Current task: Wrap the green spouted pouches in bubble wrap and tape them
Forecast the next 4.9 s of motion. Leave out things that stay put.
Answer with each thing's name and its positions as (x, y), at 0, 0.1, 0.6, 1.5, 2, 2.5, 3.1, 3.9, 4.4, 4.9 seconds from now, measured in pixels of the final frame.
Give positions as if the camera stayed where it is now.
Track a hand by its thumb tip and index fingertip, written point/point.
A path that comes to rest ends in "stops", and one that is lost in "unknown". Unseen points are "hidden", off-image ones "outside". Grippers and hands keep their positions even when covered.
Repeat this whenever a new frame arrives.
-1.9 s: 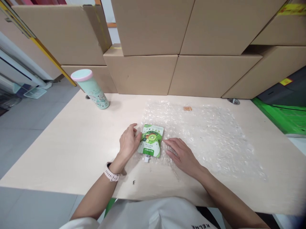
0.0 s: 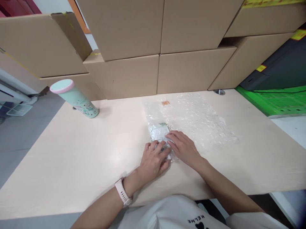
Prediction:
green spouted pouch: (161, 136) (161, 135) (164, 145) (169, 132) (172, 139) (169, 134) (170, 131) (169, 131) (168, 134) (164, 152)
clear bubble wrap sheet: (186, 123) (187, 124) (185, 126) (182, 122) (173, 130) (167, 126) (168, 126) (166, 124) (166, 126) (163, 147)
left hand: (168, 160)/(171, 150) (166, 156)/(167, 143) (162, 159)/(160, 139) (181, 156)/(181, 143) (172, 150)/(169, 135) (181, 156)/(184, 142) (182, 151)/(182, 140) (181, 152)/(183, 142) (185, 159)/(181, 153) (167, 133)/(168, 120)
right hand: (171, 140)/(165, 138) (172, 139)/(166, 137) (167, 145)/(161, 143) (181, 136)/(179, 140) (173, 152)/(169, 151) (180, 145)/(181, 147) (190, 143)/(185, 135) (181, 140)/(185, 146) (177, 138)/(179, 137) (175, 154)/(174, 148)

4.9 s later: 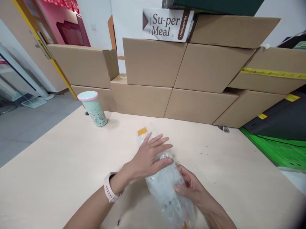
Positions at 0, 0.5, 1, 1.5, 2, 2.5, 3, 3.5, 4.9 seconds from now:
green spouted pouch: (165, 181) (177, 170) (170, 165) (168, 166) (166, 165) (169, 163) (160, 165) (163, 157) (140, 159)
clear bubble wrap sheet: (164, 175) (177, 176) (169, 169) (167, 170) (166, 168) (171, 162) (181, 157) (192, 160) (188, 158)
left hand: (172, 160)/(174, 147) (169, 159)/(168, 140) (177, 172)/(173, 148) (171, 167)/(169, 148) (161, 153)/(157, 156) (164, 159)/(160, 151) (160, 156)/(154, 140) (161, 164)/(160, 142) (134, 146)/(132, 142)
right hand: (176, 186)/(175, 179) (181, 170)/(180, 155) (168, 174)/(173, 153) (167, 172)/(171, 150) (180, 163)/(180, 153) (180, 160)/(186, 149) (200, 162)/(196, 151) (216, 163)/(211, 149) (152, 178)/(148, 161)

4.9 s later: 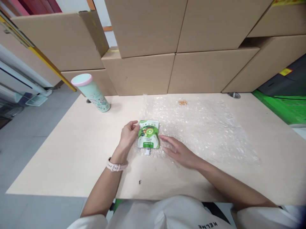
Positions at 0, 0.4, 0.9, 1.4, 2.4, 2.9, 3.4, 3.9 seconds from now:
green spouted pouch: (149, 135) (148, 134) (151, 138) (150, 138) (172, 134) (169, 134) (169, 137) (172, 135)
clear bubble wrap sheet: (196, 128) (197, 129) (196, 130) (191, 127) (198, 125) (191, 123) (191, 122) (184, 121)
left hand: (141, 125)/(138, 122) (140, 129)/(140, 123) (139, 130)/(139, 123) (141, 131)/(139, 127) (176, 157)/(177, 143) (174, 155)/(179, 145) (161, 138)/(158, 128) (174, 152)/(176, 135)
right hand: (163, 149)/(157, 136) (156, 128)/(154, 128) (152, 134)/(151, 133) (153, 136)/(157, 122) (175, 130)/(176, 132) (174, 124)/(178, 130) (172, 128)/(171, 131) (165, 129)/(167, 132)

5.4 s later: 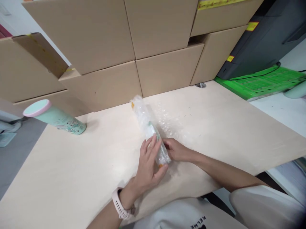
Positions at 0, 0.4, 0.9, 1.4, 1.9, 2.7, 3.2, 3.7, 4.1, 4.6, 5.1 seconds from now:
green spouted pouch: (157, 141) (158, 136) (158, 136) (154, 135) (157, 140) (157, 147) (154, 140) (155, 140) (154, 141) (153, 143) (141, 144)
clear bubble wrap sheet: (154, 129) (154, 128) (157, 128) (153, 129) (154, 131) (157, 149) (155, 143) (155, 142) (155, 142) (155, 135) (162, 123)
left hand: (166, 162)/(162, 141) (176, 158)/(168, 137) (177, 160)/(172, 142) (164, 157)/(166, 141) (161, 154)/(164, 145) (151, 149)/(152, 134) (155, 147)/(146, 130) (156, 146)/(151, 130) (148, 144)/(145, 137) (151, 148)/(143, 134) (139, 141)/(127, 128)
right hand: (158, 150)/(157, 152) (169, 145)/(170, 149) (172, 136)/(178, 137) (166, 143)/(166, 145) (160, 145)/(160, 139) (162, 144)/(164, 137) (158, 149)/(153, 132) (158, 147)/(153, 133) (165, 136)/(164, 126) (167, 132)/(162, 128) (178, 125)/(168, 122)

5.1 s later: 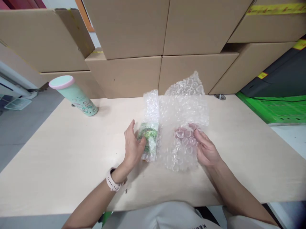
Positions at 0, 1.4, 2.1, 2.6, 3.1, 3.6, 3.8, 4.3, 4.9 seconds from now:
green spouted pouch: (149, 139) (139, 132) (142, 144) (150, 144) (157, 149) (157, 146) (156, 147) (156, 147) (174, 144)
clear bubble wrap sheet: (176, 124) (179, 130) (189, 131) (195, 132) (196, 131) (195, 134) (194, 133) (195, 133) (191, 126)
left hand: (147, 136)/(139, 121) (147, 134)/(148, 134) (133, 131)/(132, 129) (146, 135)/(141, 128) (147, 135)/(142, 137) (146, 135)/(142, 138) (147, 135)/(142, 139) (147, 134)/(143, 144) (177, 175)/(182, 155)
right hand: (193, 131)/(181, 125) (173, 142)/(173, 149) (176, 140)/(173, 140) (161, 144)/(160, 137) (166, 139)/(163, 139) (165, 136)/(167, 139) (163, 138)/(165, 139) (162, 147)/(159, 147) (176, 143)/(177, 148)

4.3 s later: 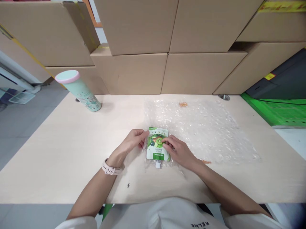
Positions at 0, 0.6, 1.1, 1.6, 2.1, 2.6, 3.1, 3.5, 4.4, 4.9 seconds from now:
green spouted pouch: (158, 144) (176, 142) (174, 139) (174, 136) (175, 134) (175, 136) (183, 133) stops
clear bubble wrap sheet: (198, 132) (194, 125) (193, 123) (196, 123) (204, 128) (206, 128) (199, 127) (196, 125) (183, 123) (184, 123)
left hand: (151, 131)/(146, 141) (179, 172)/(184, 153) (190, 169)/(185, 152) (189, 162)/(186, 153) (186, 157)/(187, 154) (173, 138)/(170, 128) (189, 155)/(194, 143) (190, 155)/(191, 141) (194, 161)/(193, 138) (187, 149)/(194, 136)
right hand: (165, 144)/(162, 144) (179, 141)/(179, 146) (189, 131)/(186, 135) (185, 135)/(187, 137) (190, 136)/(193, 143) (185, 140)/(183, 139) (182, 146)/(177, 144) (195, 138)/(193, 137) (188, 145)/(185, 147) (195, 145)/(196, 147)

